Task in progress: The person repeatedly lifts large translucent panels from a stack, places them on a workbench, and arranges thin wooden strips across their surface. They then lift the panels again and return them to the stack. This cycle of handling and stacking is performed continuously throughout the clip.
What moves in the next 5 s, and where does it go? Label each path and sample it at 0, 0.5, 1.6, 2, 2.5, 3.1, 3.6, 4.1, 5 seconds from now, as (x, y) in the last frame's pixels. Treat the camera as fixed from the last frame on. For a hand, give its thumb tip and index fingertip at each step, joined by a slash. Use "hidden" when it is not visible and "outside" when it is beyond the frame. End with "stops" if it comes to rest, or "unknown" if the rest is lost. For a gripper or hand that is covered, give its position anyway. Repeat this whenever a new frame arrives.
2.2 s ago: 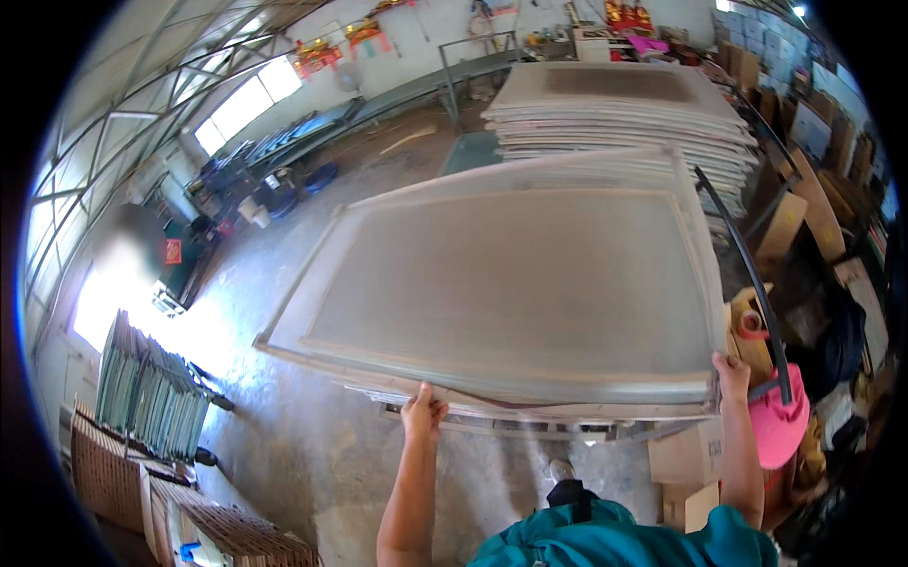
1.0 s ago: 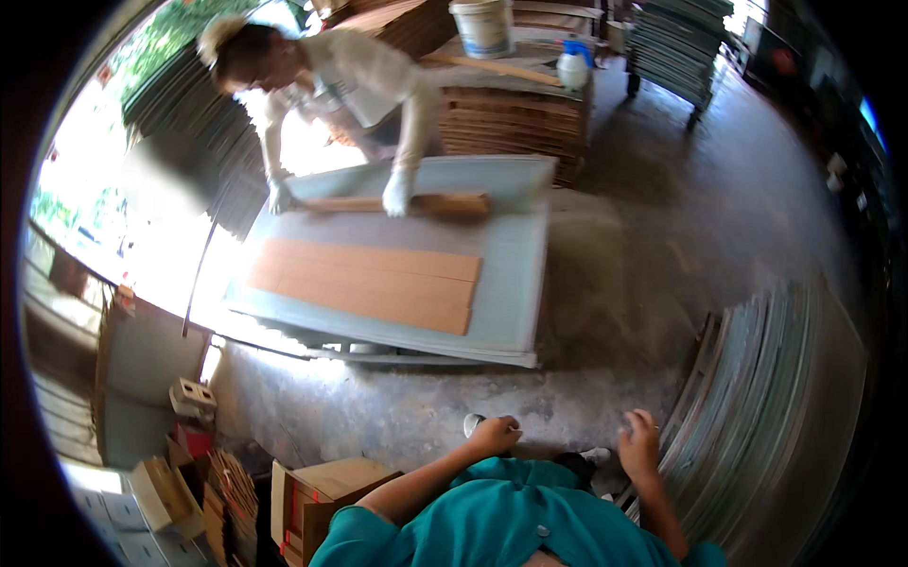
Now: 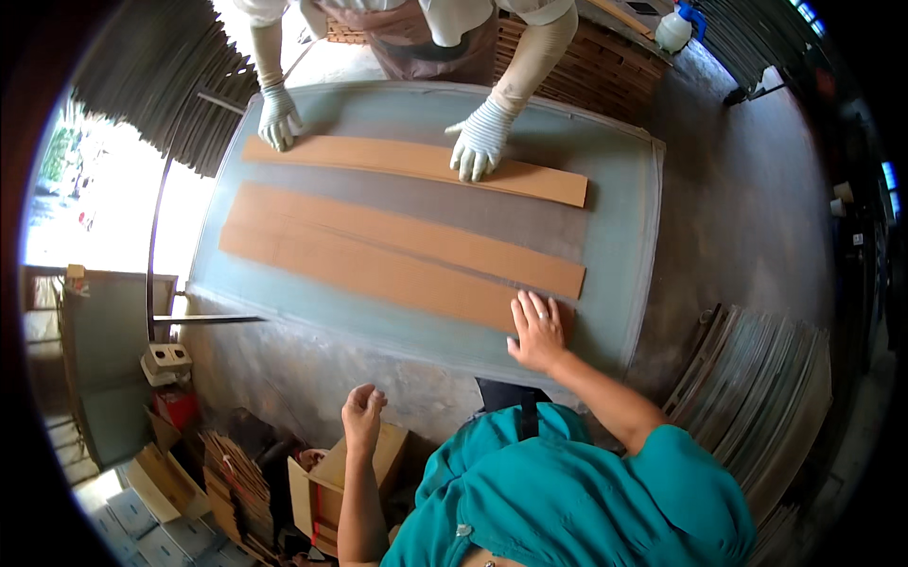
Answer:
bundle of thin wooden sticks: (390, 293) (390, 293) (401, 287) (403, 265) (396, 263) (392, 286) (394, 306) (331, 294) (472, 316)
stacked wide tan wooden strips: (402, 259) (403, 245) (415, 238) (436, 179) stops
left hand: (375, 392)/(374, 387) (372, 332)/(368, 327) (363, 269)/(367, 255) (349, 247)/(361, 238) (334, 239)/(345, 223) (360, 276)/(361, 273) (346, 305)/(350, 293) (299, 303)/(300, 284) (294, 277)/(290, 263)
right hand: (512, 338)/(516, 302) (544, 298)/(541, 257) (571, 304)/(564, 290) (574, 296)/(570, 291) (584, 291)/(578, 288) (519, 286)/(515, 243) (528, 258)/(519, 222) (488, 326)/(487, 305) (641, 375)/(655, 362)

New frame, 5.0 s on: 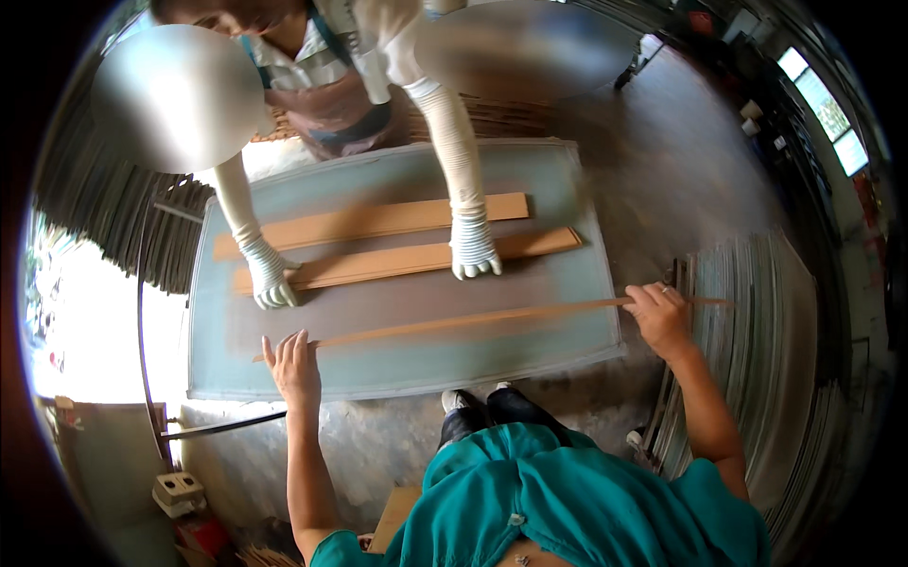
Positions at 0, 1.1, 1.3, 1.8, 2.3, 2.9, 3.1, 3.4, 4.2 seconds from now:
bundle of thin wooden sticks: (482, 318) (725, 143) (689, 104) (584, 69) (510, 28) (496, 37) stops
left hand: (310, 344)/(304, 331) (641, 293)/(645, 272) (639, 265)/(636, 245) (610, 208)/(598, 194) (612, 190)/(600, 187) (645, 306)/(637, 315) (653, 357)/(643, 369) (652, 383)/(642, 396) (607, 502)/(597, 508)
right hand: (630, 306)/(635, 290) (741, 219)/(731, 209) (711, 168)/(700, 161) (599, 81)/(591, 81) (517, 27)/(517, 25) (592, 178)/(588, 179) (621, 203)/(614, 201) (623, 224)/(618, 224) (620, 306)/(621, 305)

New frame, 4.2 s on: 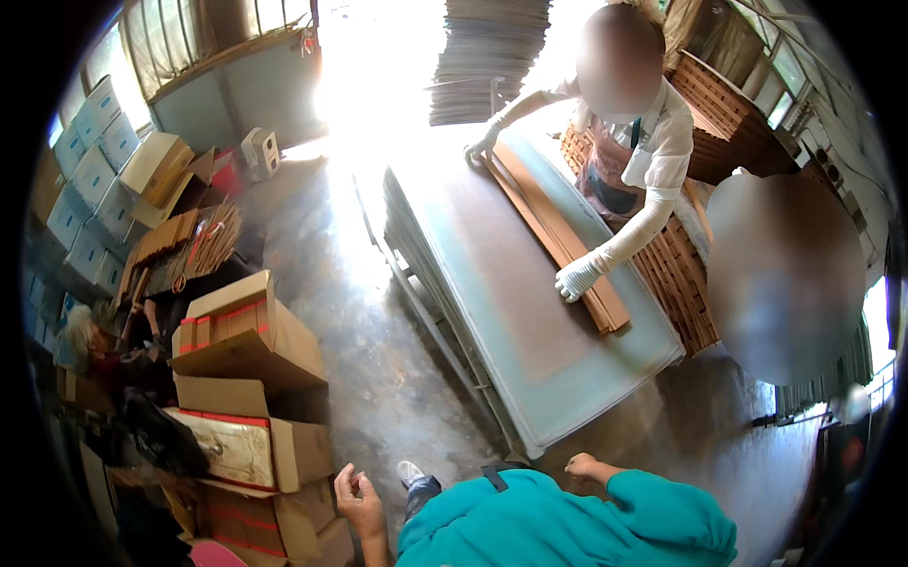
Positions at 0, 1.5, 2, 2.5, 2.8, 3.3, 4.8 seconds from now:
translucent framed mesh panel: (518, 269) (518, 269) (518, 269) (532, 273) (541, 270) (532, 272) (723, 539)
left hand: (363, 478)/(353, 467) (439, 297)/(442, 279) (429, 277)/(424, 281) (434, 270)/(424, 280) (439, 261)/(431, 268) (408, 257)/(411, 262) (734, 500)/(753, 470)
right hand: (565, 469)/(567, 472) (487, 499)/(482, 504) (517, 493)/(506, 499) (539, 459)/(519, 465) (573, 444)/(562, 460) (585, 455)/(564, 458) outside

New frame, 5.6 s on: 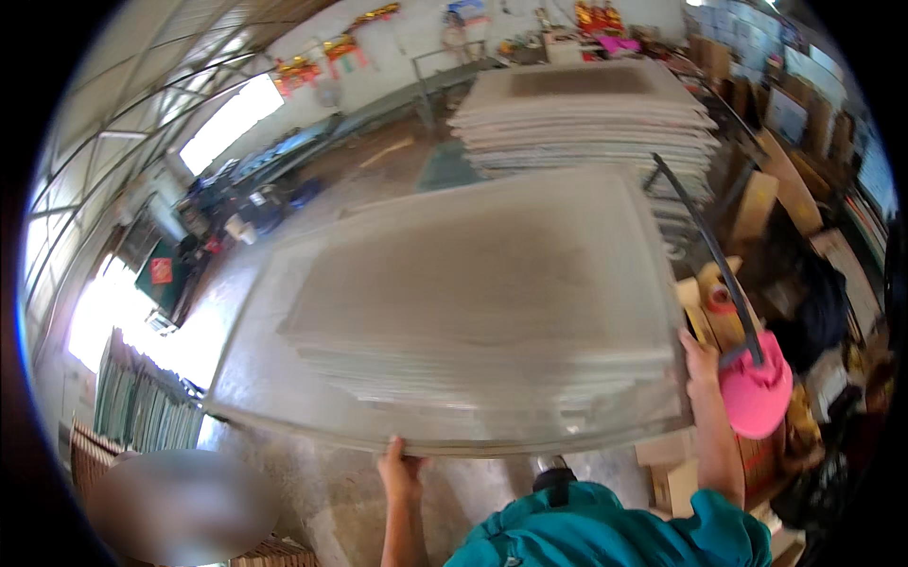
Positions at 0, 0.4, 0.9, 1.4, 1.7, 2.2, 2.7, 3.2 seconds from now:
translucent framed mesh panel: (468, 305) (472, 260) (361, 297) stops
left hand: (394, 437)/(403, 435) (427, 328)/(435, 339) (444, 360)/(458, 376) outside outside outside unknown
right hand: (682, 331)/(679, 343) (671, 269)/(672, 286) (601, 246)/(610, 244) (489, 502)/(487, 495) outside outside outside outside

